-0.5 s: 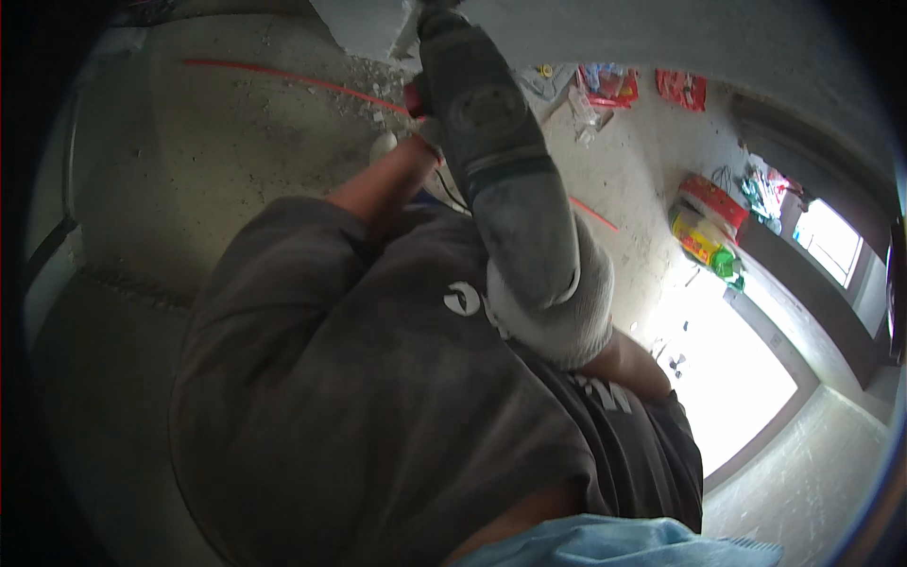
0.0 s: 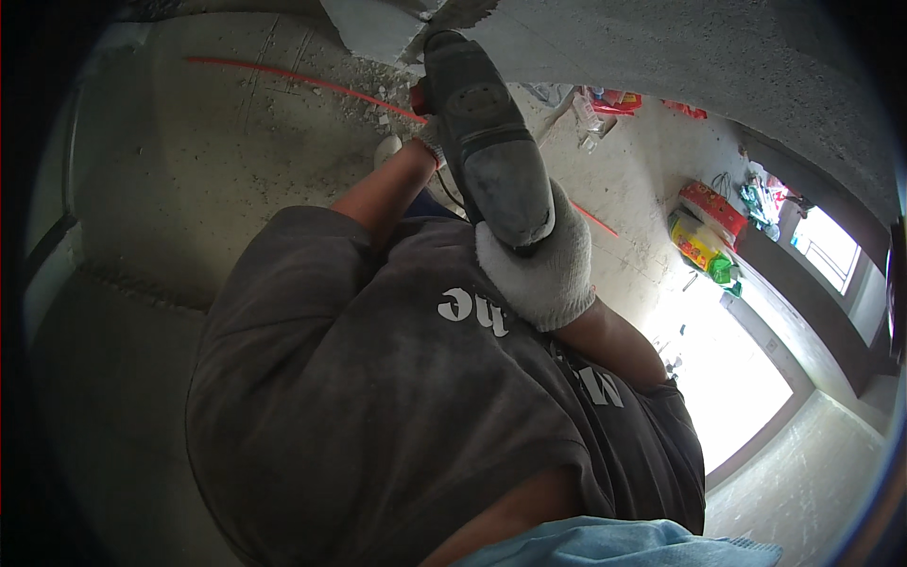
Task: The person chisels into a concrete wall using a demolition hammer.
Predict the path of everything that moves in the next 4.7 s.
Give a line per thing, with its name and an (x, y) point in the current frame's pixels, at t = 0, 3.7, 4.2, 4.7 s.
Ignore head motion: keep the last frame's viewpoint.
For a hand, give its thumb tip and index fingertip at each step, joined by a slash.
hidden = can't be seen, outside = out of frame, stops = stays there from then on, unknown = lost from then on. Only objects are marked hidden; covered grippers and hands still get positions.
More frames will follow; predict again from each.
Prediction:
gray and teal demolition hammer: (485, 130) (331, 167) (436, 172) (425, 188)
right hand: (485, 228)/(506, 187) (259, 259)/(302, 226) (384, 220)/(410, 205) (360, 281)/(399, 247)

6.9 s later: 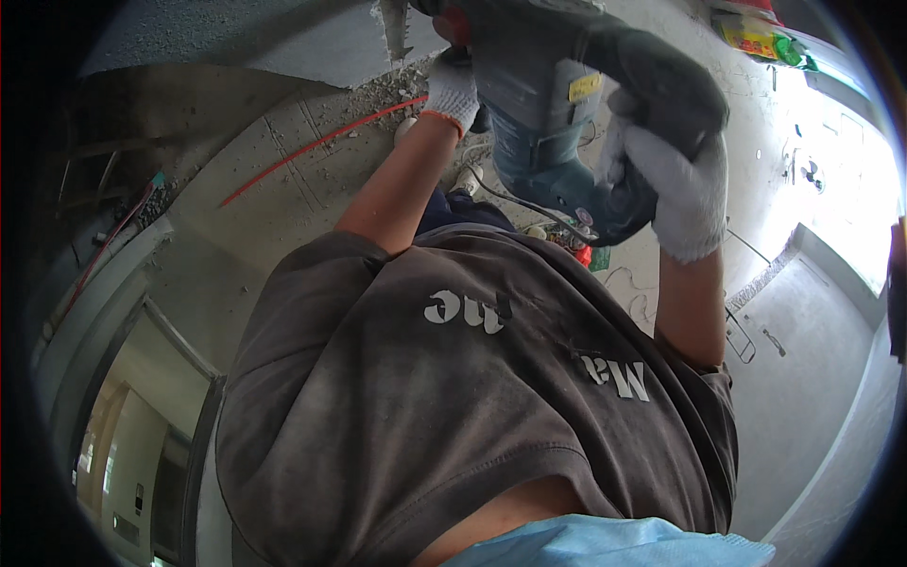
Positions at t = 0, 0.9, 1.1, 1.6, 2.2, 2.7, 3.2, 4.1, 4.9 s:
gray and teal demolition hammer: (556, 78) (512, 101) (553, 142) (576, 94) (543, 71) (608, 67) (600, 33) (558, 68) (489, 45)
left hand: (480, 53)/(488, 54) (465, 81)/(478, 71) (443, 74)/(470, 67) (483, 61)/(490, 68) (462, 59)/(474, 56) (448, 52)/(468, 36) unknown
right hand: (624, 136)/(611, 102) (534, 179)/(542, 137) (579, 238)/(588, 202) (633, 158)/(626, 123) (618, 102)/(604, 80) (703, 163)/(686, 103) (659, 132)/(648, 70) (602, 144)/(592, 107) (536, 101)/(532, 77)

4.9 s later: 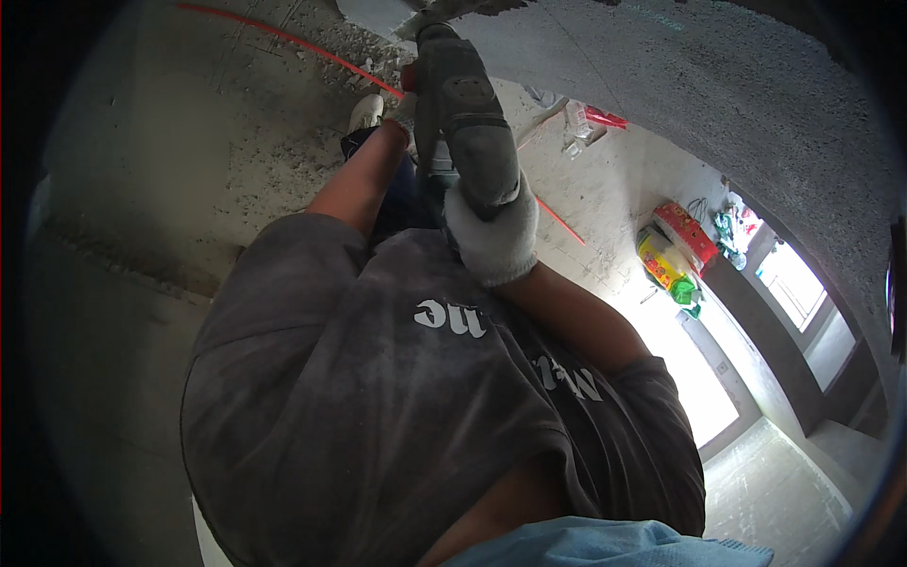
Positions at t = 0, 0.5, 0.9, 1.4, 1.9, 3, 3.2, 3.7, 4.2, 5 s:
gray and teal demolition hammer: (468, 113) (442, 174) (396, 193) (314, 177) (290, 190) (344, 180) (352, 131) (337, 212) (357, 177) (338, 183)
right hand: (447, 199)/(466, 172) (434, 259)/(444, 230) (387, 282)/(404, 254) (291, 301)/(322, 258) (253, 289)/(275, 256) (226, 248)/(324, 221) (229, 177)/(285, 164) (269, 267)/(309, 254) (265, 226)/(314, 209) (249, 223)/(296, 207)

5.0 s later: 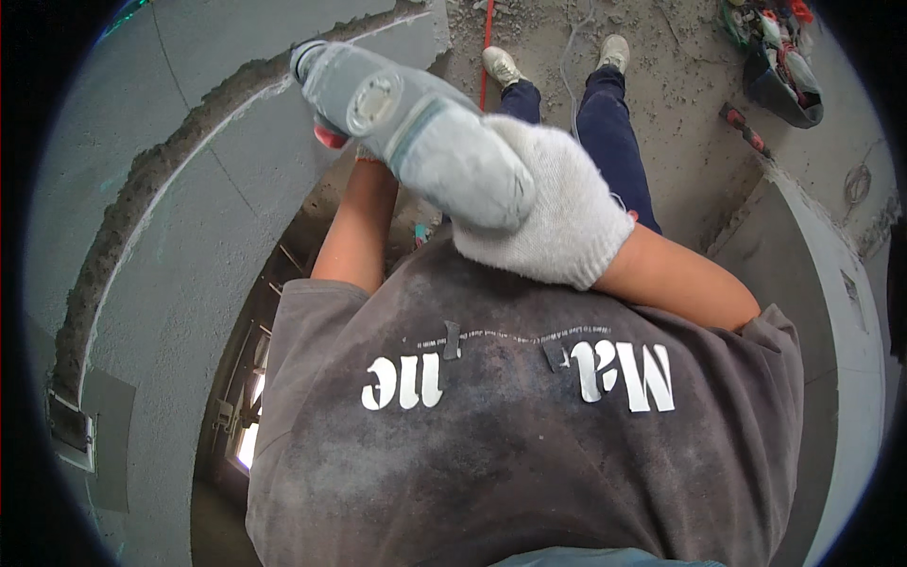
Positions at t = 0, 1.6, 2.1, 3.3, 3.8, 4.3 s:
gray and teal demolition hammer: (408, 125) (463, 29) (448, 37) (470, 79) (418, 83) (463, 97)
right hand: (464, 218)/(458, 155) (463, 36)/(413, 8) (303, 49)/(307, 53) (489, 127)/(474, 96) (425, 53)/(408, 64) (494, 167)/(485, 118)

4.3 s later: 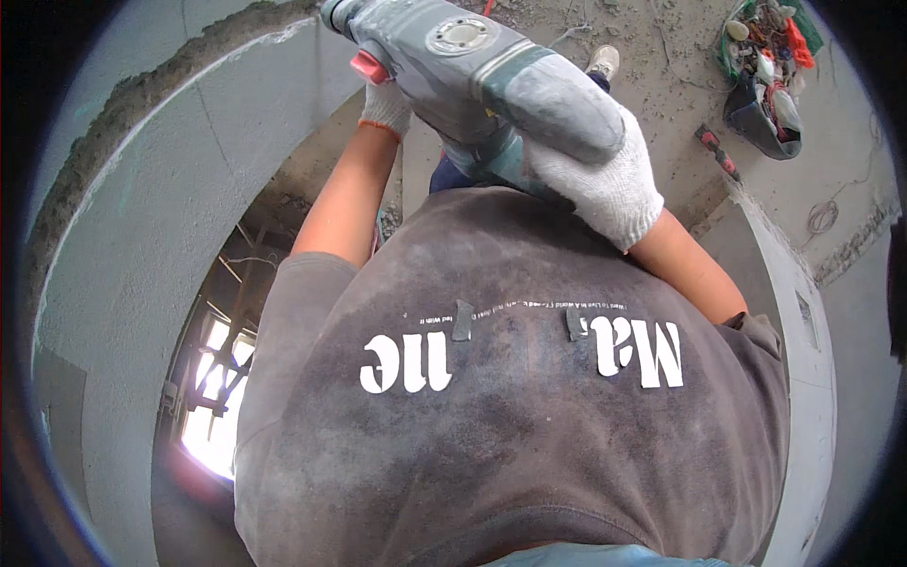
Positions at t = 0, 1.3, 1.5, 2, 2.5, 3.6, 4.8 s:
gray and teal demolition hammer: (475, 78) (440, 79) (420, 87) (427, 75) (449, 65) (427, 85) (375, 124)
right hand: (524, 150)/(522, 101) (462, 144)/(476, 118) (452, 156)/(462, 112) (447, 126)/(460, 98) (500, 78)/(492, 72) (481, 136)/(487, 109) (409, 229)/(430, 154)

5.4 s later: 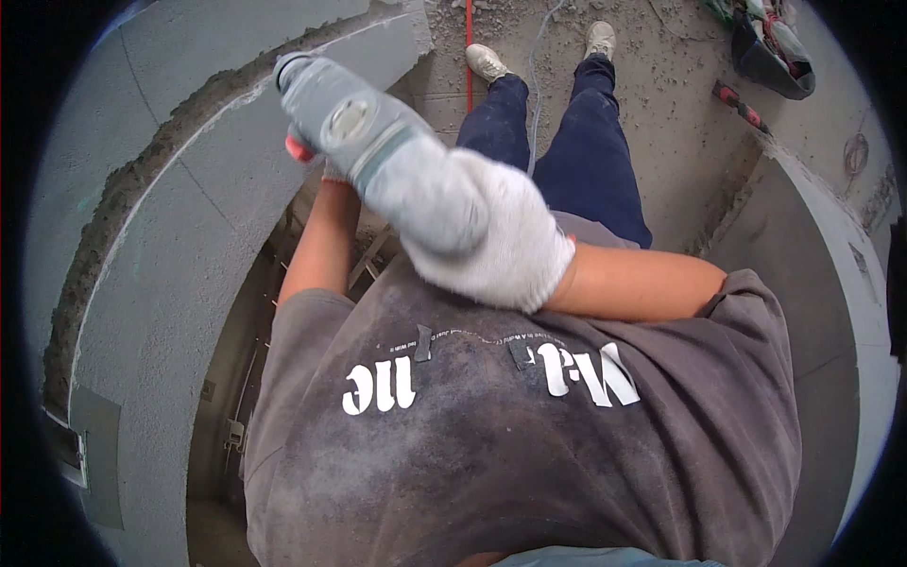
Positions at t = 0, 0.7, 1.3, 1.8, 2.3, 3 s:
gray and teal demolition hammer: (377, 147) (338, 179) (339, 174) (341, 168) (386, 122) (437, 93)
left hand: (328, 97)/(361, 77) (329, 108)/(360, 88) (336, 115)/(365, 95) (350, 123)/(379, 105) (365, 80)/(388, 65) (408, 79)/(406, 53)
right hand: (408, 243)/(417, 184) (344, 293)/(339, 250) (341, 306)/(351, 248) (334, 284)/(340, 243) (388, 207)/(402, 173) (440, 168)/(431, 117)

